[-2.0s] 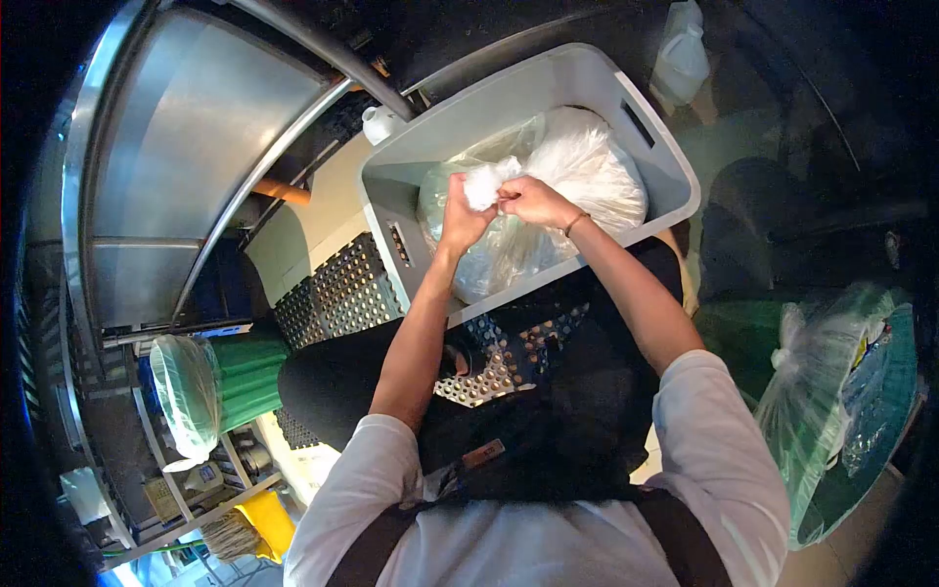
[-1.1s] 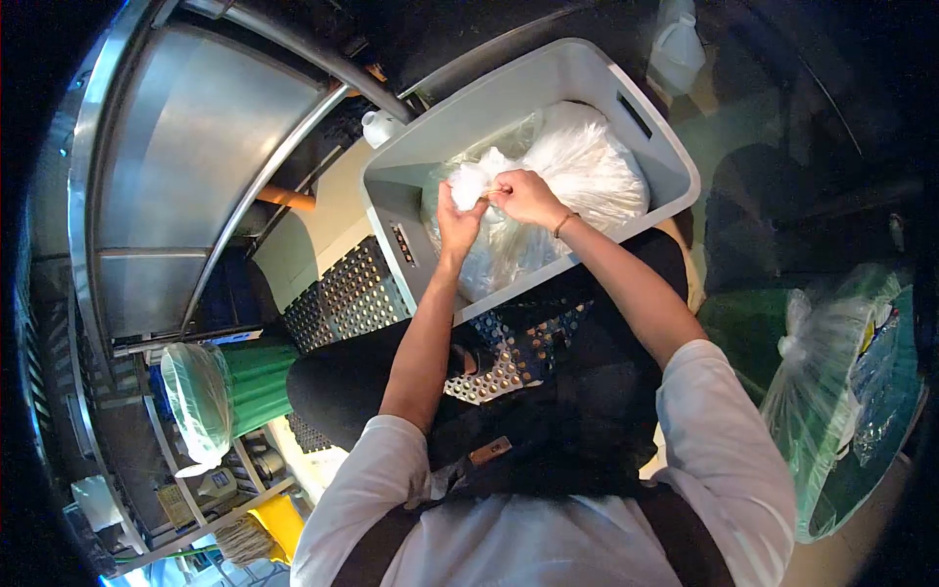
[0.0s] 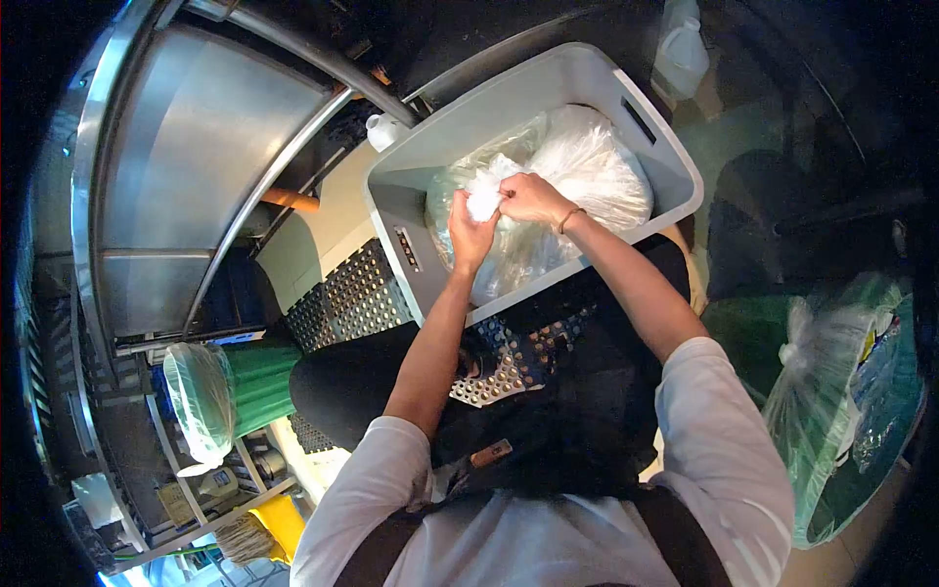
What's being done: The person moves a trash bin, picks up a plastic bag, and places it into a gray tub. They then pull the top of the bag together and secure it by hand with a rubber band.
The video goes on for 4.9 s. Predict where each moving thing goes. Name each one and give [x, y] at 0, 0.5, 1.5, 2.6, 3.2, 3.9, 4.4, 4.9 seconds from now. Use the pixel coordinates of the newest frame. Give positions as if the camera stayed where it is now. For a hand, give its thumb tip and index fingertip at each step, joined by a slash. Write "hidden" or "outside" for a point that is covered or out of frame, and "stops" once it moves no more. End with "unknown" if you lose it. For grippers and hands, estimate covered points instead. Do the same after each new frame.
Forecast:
tan rubber band: [499, 197] [509, 213] [490, 203] [490, 192] [488, 184] [495, 189] stops
left hand: [499, 205]/[475, 196] [506, 216]/[489, 198] [487, 193]/[466, 184] [484, 184]/[470, 180] [477, 178]/[474, 173] [495, 206]/[490, 182] [499, 212]/[491, 184] [497, 209]/[485, 179]
right hand: [505, 201]/[505, 202] [511, 204]/[523, 209] [500, 211]/[506, 215] [495, 201]/[498, 198] [496, 189]/[501, 190] [496, 193]/[503, 191] [500, 196]/[504, 195] [498, 198]/[491, 187]

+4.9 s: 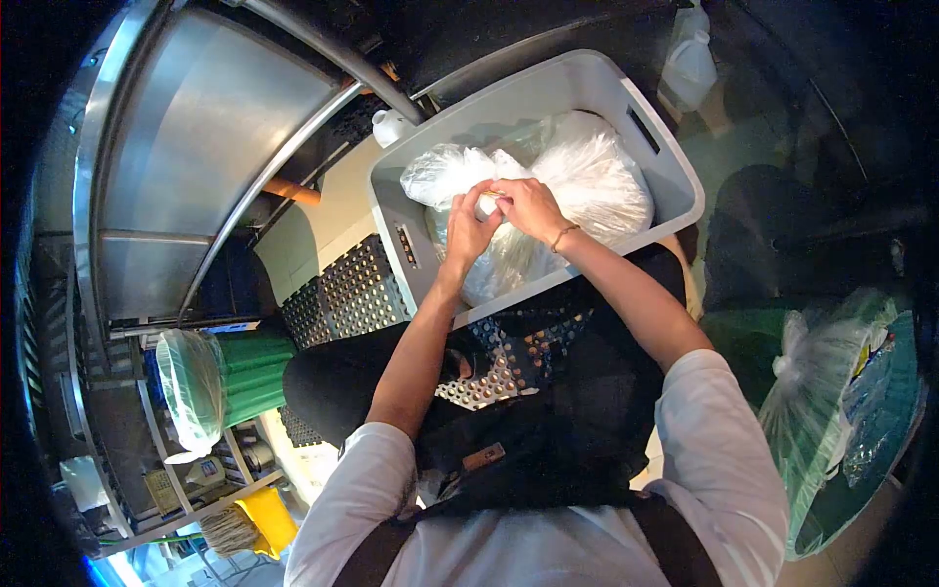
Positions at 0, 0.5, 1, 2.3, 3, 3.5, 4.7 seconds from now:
tan rubber band: [494, 192] [491, 196] [498, 200] [504, 195] [505, 198] [489, 197] [507, 173]
left hand: [499, 211]/[488, 180] [502, 215]/[490, 184] [503, 220]/[497, 189] [504, 219]/[502, 187] [499, 186]/[493, 156] [475, 196]/[465, 186] [500, 202]/[488, 161]
right hand: [500, 199]/[494, 188] [501, 203]/[489, 190] [505, 206]/[504, 199] [503, 206]/[504, 202] [498, 204]/[508, 205] [483, 229]/[497, 201] [497, 207]/[522, 177]

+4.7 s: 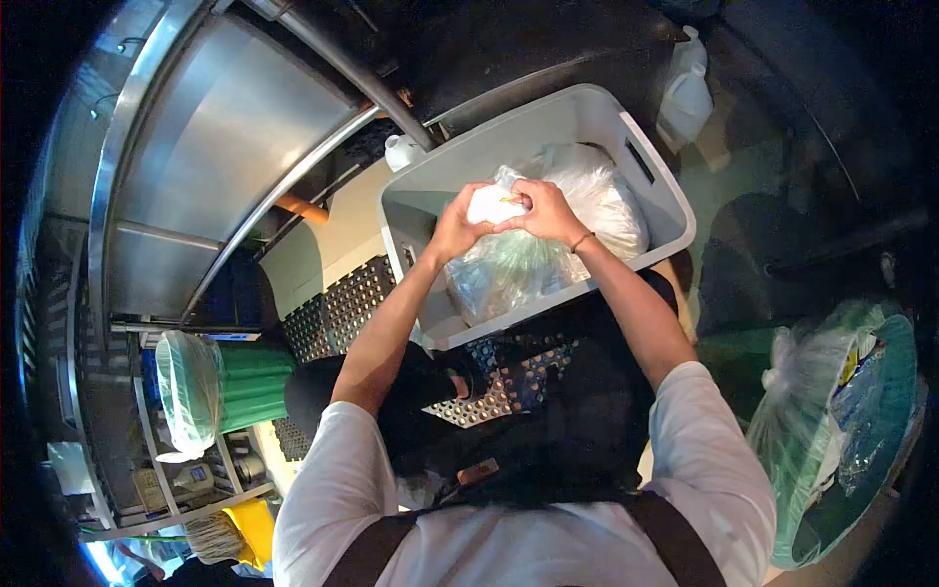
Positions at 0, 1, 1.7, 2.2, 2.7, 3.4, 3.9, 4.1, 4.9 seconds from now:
tan rubber band: [511, 200] [499, 211] [492, 212] [496, 212] [484, 213] [481, 218] [494, 232] stops
left hand: [503, 227]/[493, 187] [497, 203]/[488, 197] [461, 195]/[465, 206] [494, 204]/[486, 201] [454, 196]/[462, 201] [474, 203]/[472, 205] [484, 209]/[481, 219] stops
right hand: [500, 231]/[525, 204] [498, 235]/[505, 204] [501, 229]/[506, 206] [494, 237]/[505, 204] [495, 232]/[496, 209] [493, 243]/[486, 215] [505, 250]/[502, 229] stops

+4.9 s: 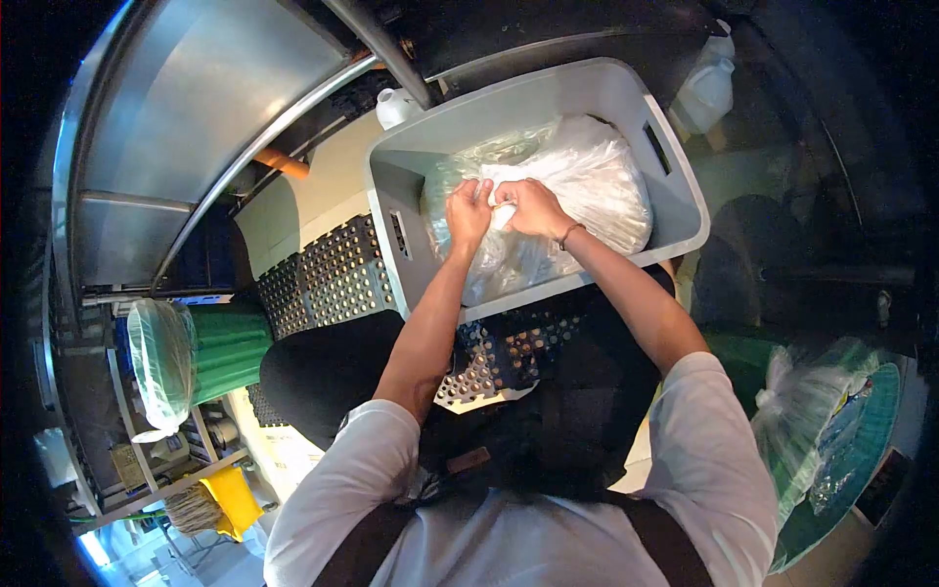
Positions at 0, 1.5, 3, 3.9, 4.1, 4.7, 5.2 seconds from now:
tan rubber band: [497, 204] [496, 217] [498, 214] [504, 220] [511, 216] [520, 206] [519, 216]
left hand: [489, 179]/[481, 189] [481, 177]/[475, 187] [482, 174]/[477, 185] [494, 182]/[488, 192] [501, 182]/[494, 192] [521, 194]/[505, 185] [508, 186]/[498, 191]
right hand: [506, 222]/[504, 204] [511, 233]/[510, 222] [512, 210]/[506, 206] [513, 224]/[520, 220] [521, 218]/[528, 216] [528, 215]/[529, 205] [521, 227]/[520, 212]

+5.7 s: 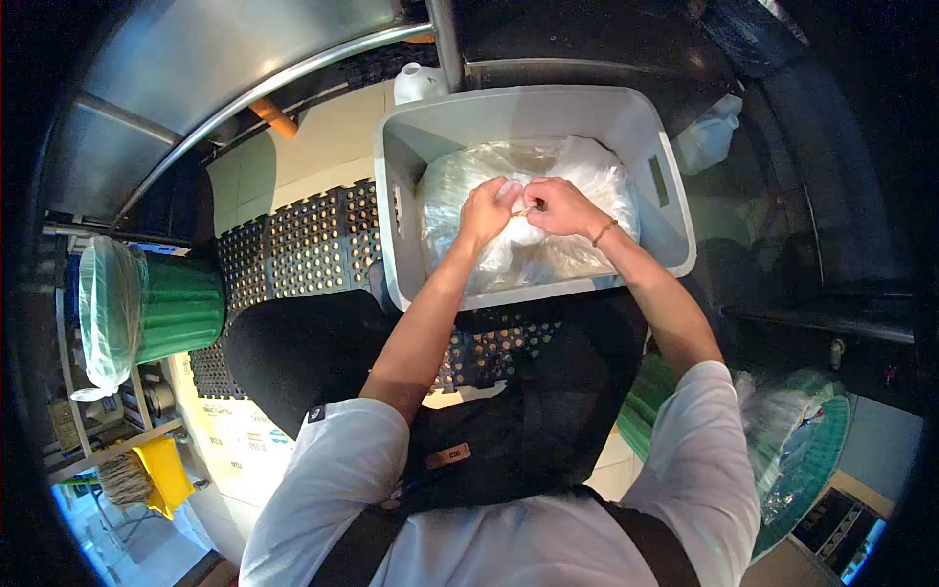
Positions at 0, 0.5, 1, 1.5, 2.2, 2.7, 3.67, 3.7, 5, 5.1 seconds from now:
left hand: [518, 187]/[506, 189] [510, 191]/[506, 190] [509, 187]/[505, 185] [506, 184]/[499, 184] [507, 182]/[498, 185] [507, 182]/[499, 184] [510, 188]/[501, 188] [510, 189]/[502, 190] [495, 174]/[492, 179] [495, 172]/[492, 179]
right hand: [533, 212]/[536, 205] [528, 200]/[530, 200] [527, 201]/[523, 201] [522, 201]/[524, 202] [517, 230]/[526, 216] [515, 227]/[526, 210] [511, 235]/[521, 218] [511, 235]/[521, 218] [502, 229]/[508, 215] [504, 228]/[508, 215]

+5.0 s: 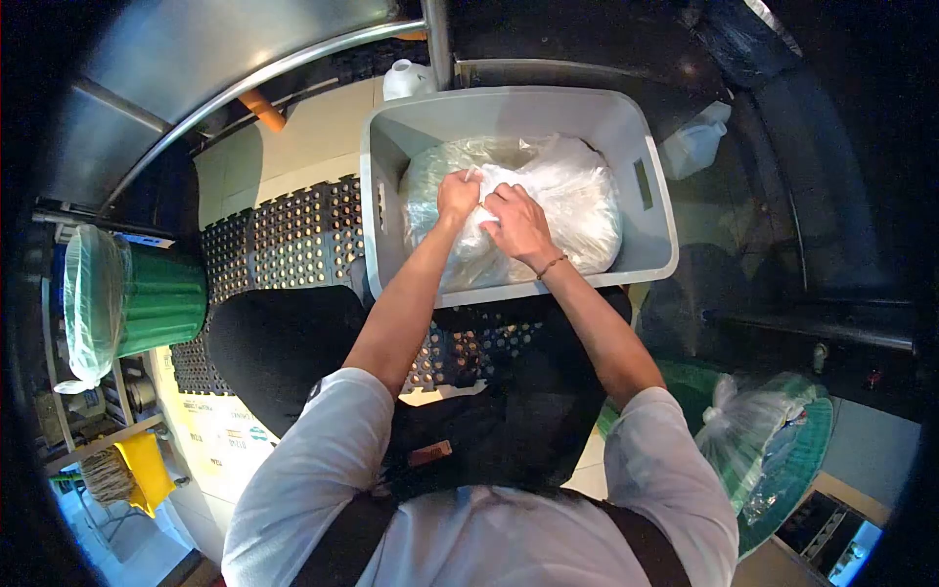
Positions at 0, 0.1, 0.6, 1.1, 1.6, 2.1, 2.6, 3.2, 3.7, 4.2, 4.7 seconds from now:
tan rubber band: hidden hidden [486, 180] [500, 196] [500, 205] [502, 191] [516, 210] [516, 210] [516, 210] [517, 174] [517, 136]
left hand: [480, 172]/[477, 178] [480, 171]/[477, 178] [470, 156]/[472, 164] [483, 167]/[481, 167] [461, 192]/[476, 171] [458, 190]/[448, 175] [474, 226]/[461, 214] [494, 212]/[454, 229] [497, 246]/[493, 249] [500, 262]/[490, 271] [460, 104]/[435, 94]
right hand: [485, 227]/[491, 213] [488, 226]/[492, 213] [499, 208]/[515, 205] [489, 227]/[501, 188] [487, 229]/[506, 166] [489, 181]/[497, 153] [486, 176]/[483, 152] [481, 178]/[474, 165] [475, 174]/[468, 164] [477, 183]/[471, 171] [486, 158]/[500, 125]

